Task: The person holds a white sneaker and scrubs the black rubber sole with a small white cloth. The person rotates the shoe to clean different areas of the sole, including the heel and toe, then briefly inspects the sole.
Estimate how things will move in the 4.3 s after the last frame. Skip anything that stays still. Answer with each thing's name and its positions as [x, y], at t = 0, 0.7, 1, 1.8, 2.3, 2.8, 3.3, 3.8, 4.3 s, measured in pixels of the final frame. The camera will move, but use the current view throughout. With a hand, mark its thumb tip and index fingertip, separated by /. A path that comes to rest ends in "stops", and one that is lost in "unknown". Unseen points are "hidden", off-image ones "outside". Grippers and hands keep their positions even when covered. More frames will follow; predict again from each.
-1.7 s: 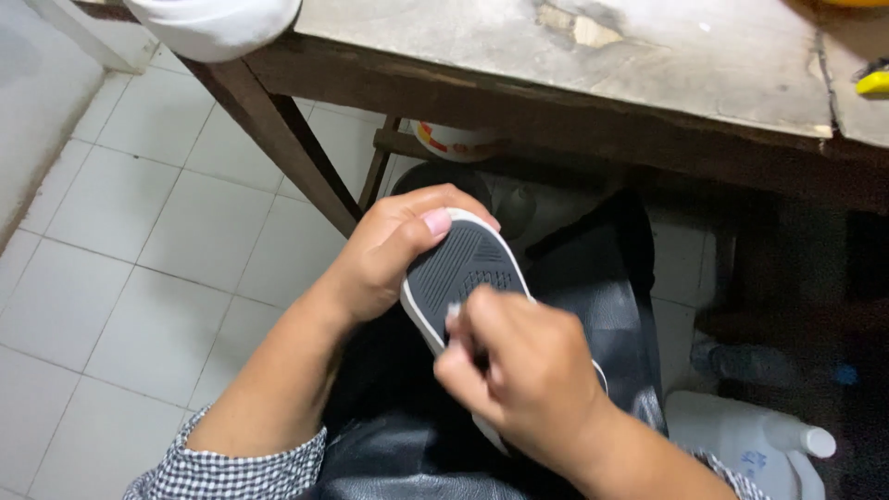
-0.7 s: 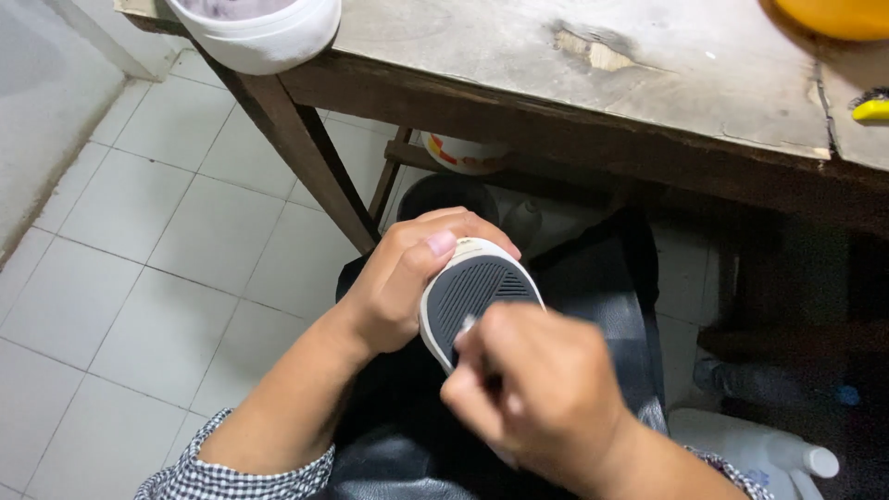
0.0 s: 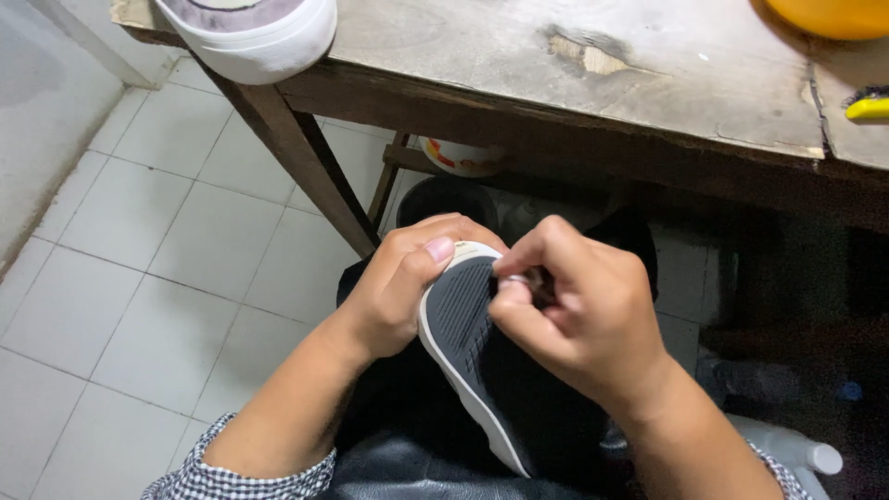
white sneaker with black sole: [503, 364] [465, 289] [506, 361] [469, 287] [493, 370] [454, 284] [493, 363] [452, 282] [494, 374]
small white cloth: [515, 279] [460, 301] [504, 258] [445, 317] [492, 281] [453, 282] [494, 270] [447, 292] [498, 289]
right hand: [511, 282]/[509, 279] [463, 327]/[465, 330] [503, 261]/[502, 257] [445, 336]/[459, 355] [492, 284]/[491, 281] [459, 307]/[465, 308] [483, 275]/[484, 273] [448, 314]/[461, 324] [492, 298]/[486, 287]

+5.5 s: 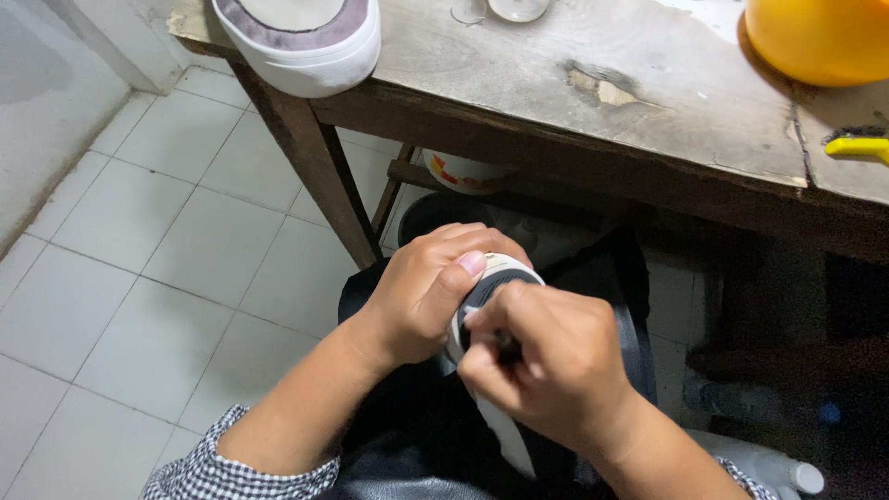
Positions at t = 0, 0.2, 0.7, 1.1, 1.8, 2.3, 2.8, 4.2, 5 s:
white sneaker with black sole: [481, 296] [510, 375] [480, 291] [472, 296] [503, 365] [470, 303] [468, 300] [478, 295] [497, 316]
small white cloth: [471, 314] [527, 291] [473, 310] [470, 332] [519, 314] [479, 336] [474, 341] [473, 310] [485, 335]
left hand: [481, 258]/[522, 281] [476, 254]/[518, 279] [479, 248]/[517, 270] [469, 252]/[510, 275] [465, 249]/[513, 274] [458, 243]/[502, 268] [457, 245]/[501, 270] [457, 242]/[501, 269] [467, 241]/[511, 269]
right hand: [490, 325]/[489, 330] [516, 293]/[510, 289] [478, 326]/[489, 323] [478, 348]/[479, 340] [512, 317]/[503, 314] [481, 348]/[471, 343] [470, 353]/[468, 352] [479, 332]/[482, 334] [498, 353]/[497, 355]

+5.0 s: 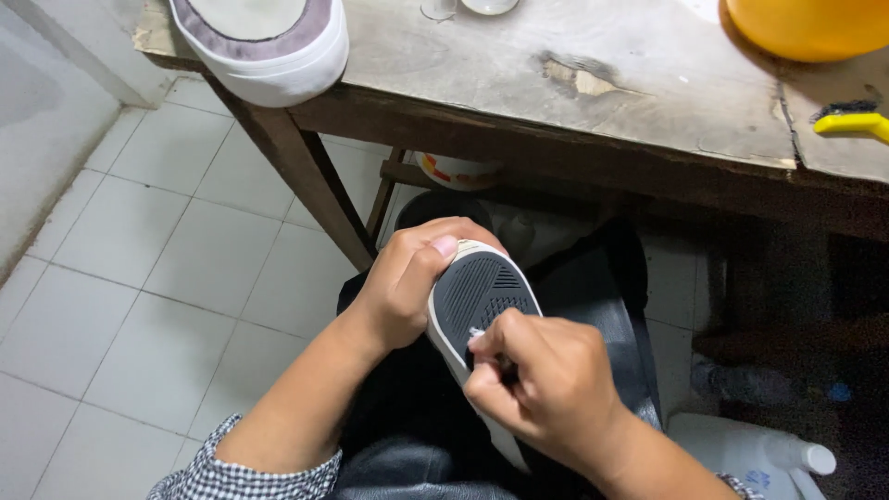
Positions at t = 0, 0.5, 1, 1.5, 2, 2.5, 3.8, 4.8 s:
white sneaker with black sole: [486, 317] [478, 311] [503, 353] [506, 351] [487, 295] [476, 294] [500, 368] [486, 327]
small white cloth: [476, 336] [467, 340] [522, 264] [547, 262] [483, 308] [484, 325] hidden [498, 376]
left hand: [451, 242]/[500, 268] [447, 241]/[494, 266] [448, 230]/[495, 258] [447, 232]/[494, 256] [456, 219]/[501, 251] [451, 218]/[489, 247] [450, 216]/[493, 248] [441, 232]/[486, 255]
right hand: [491, 354]/[489, 356] [482, 352]/[488, 354] [535, 271]/[535, 272] [550, 267]/[544, 265] [492, 322]/[486, 313] [484, 331]/[483, 327] [478, 315]/[477, 304] [493, 390]/[493, 385]

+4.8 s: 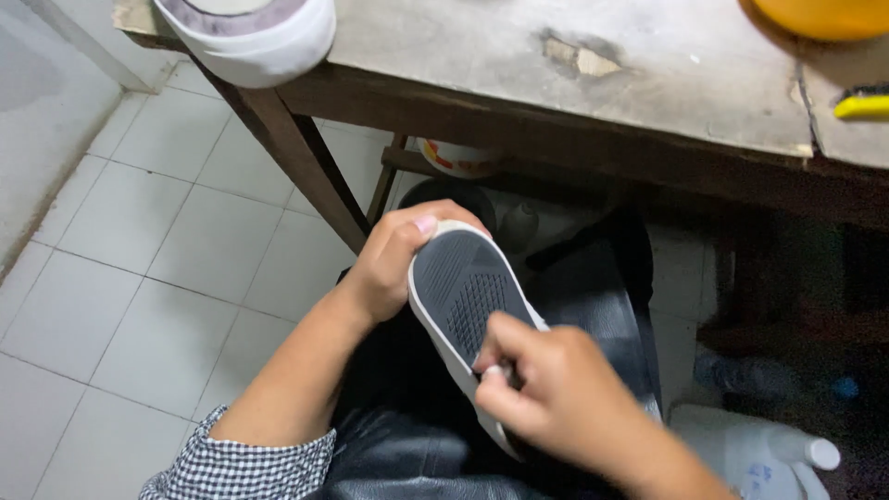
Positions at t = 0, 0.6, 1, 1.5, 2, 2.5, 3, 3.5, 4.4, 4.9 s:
white sneaker with black sole: [481, 319] [476, 333] [492, 327] [496, 332] [493, 330] [476, 313] [477, 348] [490, 351] [495, 320] [500, 334]
small white cloth: [493, 369] [500, 335] [480, 368] [483, 369] [482, 362] [478, 332] [491, 296] [491, 281] [485, 339] [481, 370]
right hand: [488, 383]/[487, 378] [495, 349]/[493, 349] [486, 393]/[493, 388] [487, 390]/[505, 396] [484, 384]/[499, 385] [481, 357]/[491, 353] [495, 318]/[503, 312] [488, 297]/[491, 288] [495, 394]/[497, 382] [482, 393]/[503, 397]

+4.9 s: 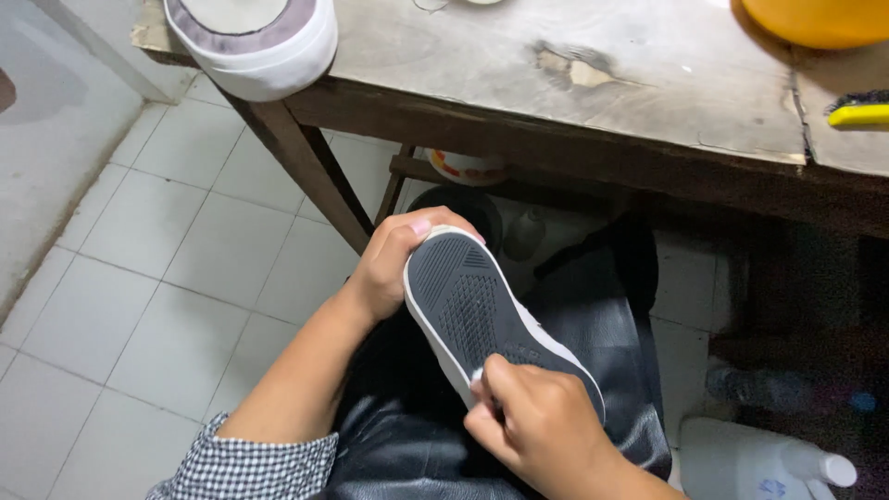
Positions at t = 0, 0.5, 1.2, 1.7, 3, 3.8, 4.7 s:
white sneaker with black sole: [495, 340] [518, 360] [522, 366] [523, 368] [489, 317] [485, 345] [502, 340]
small white cloth: [478, 376] [548, 293] [533, 290] [531, 295] [490, 335] [495, 322] [497, 397]
left hand: [429, 225]/[479, 248] [505, 276]/[506, 252] [503, 291]/[495, 285] [513, 290]/[511, 283] [463, 236]/[492, 220] [466, 251]/[499, 231] [459, 246]/[496, 231]
right hand: [479, 400]/[499, 404] [569, 290]/[549, 279] [556, 294]/[546, 271] [556, 293]/[548, 276] [489, 356]/[502, 361] [503, 338]/[504, 333] [503, 410]/[503, 399]

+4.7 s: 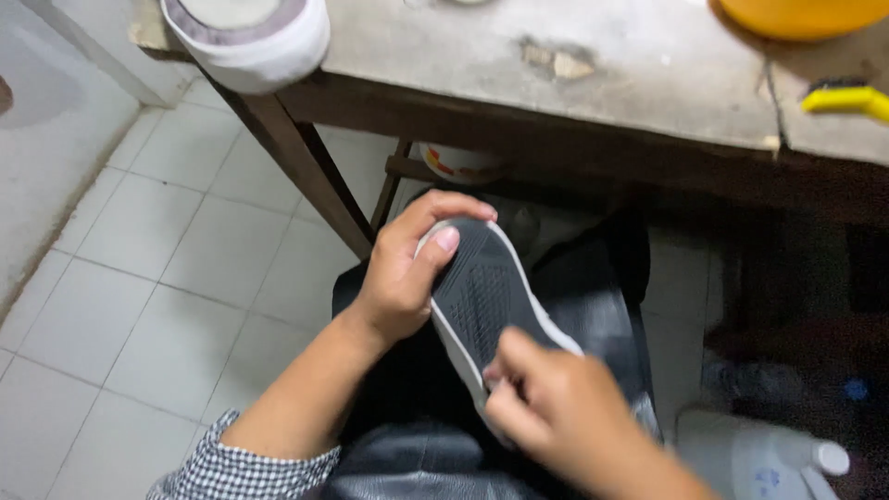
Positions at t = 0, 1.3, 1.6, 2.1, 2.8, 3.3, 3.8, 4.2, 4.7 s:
white sneaker with black sole: [493, 322] [469, 309] [481, 300] [477, 295] [493, 308] [494, 306] [498, 308] [507, 328] [500, 320]
small white cloth: [490, 382] [474, 289] [486, 319] [477, 307] [471, 342] [478, 351] [479, 360] [480, 368] [483, 370]
left hand: [450, 231]/[487, 218] [456, 237]/[492, 223] [470, 238]/[507, 222] [471, 242]/[507, 225] [454, 247]/[494, 230] [455, 245]/[494, 230] [454, 239]/[494, 222] [448, 234]/[486, 220] [444, 224]/[478, 212]
right hand: [496, 395]/[497, 385] [480, 308]/[490, 303] [500, 341]/[505, 334] [484, 332]/[495, 326] [479, 363]/[497, 367] [490, 375]/[492, 363] [490, 381]/[492, 367] [483, 385]/[496, 389] [491, 392]/[508, 392]

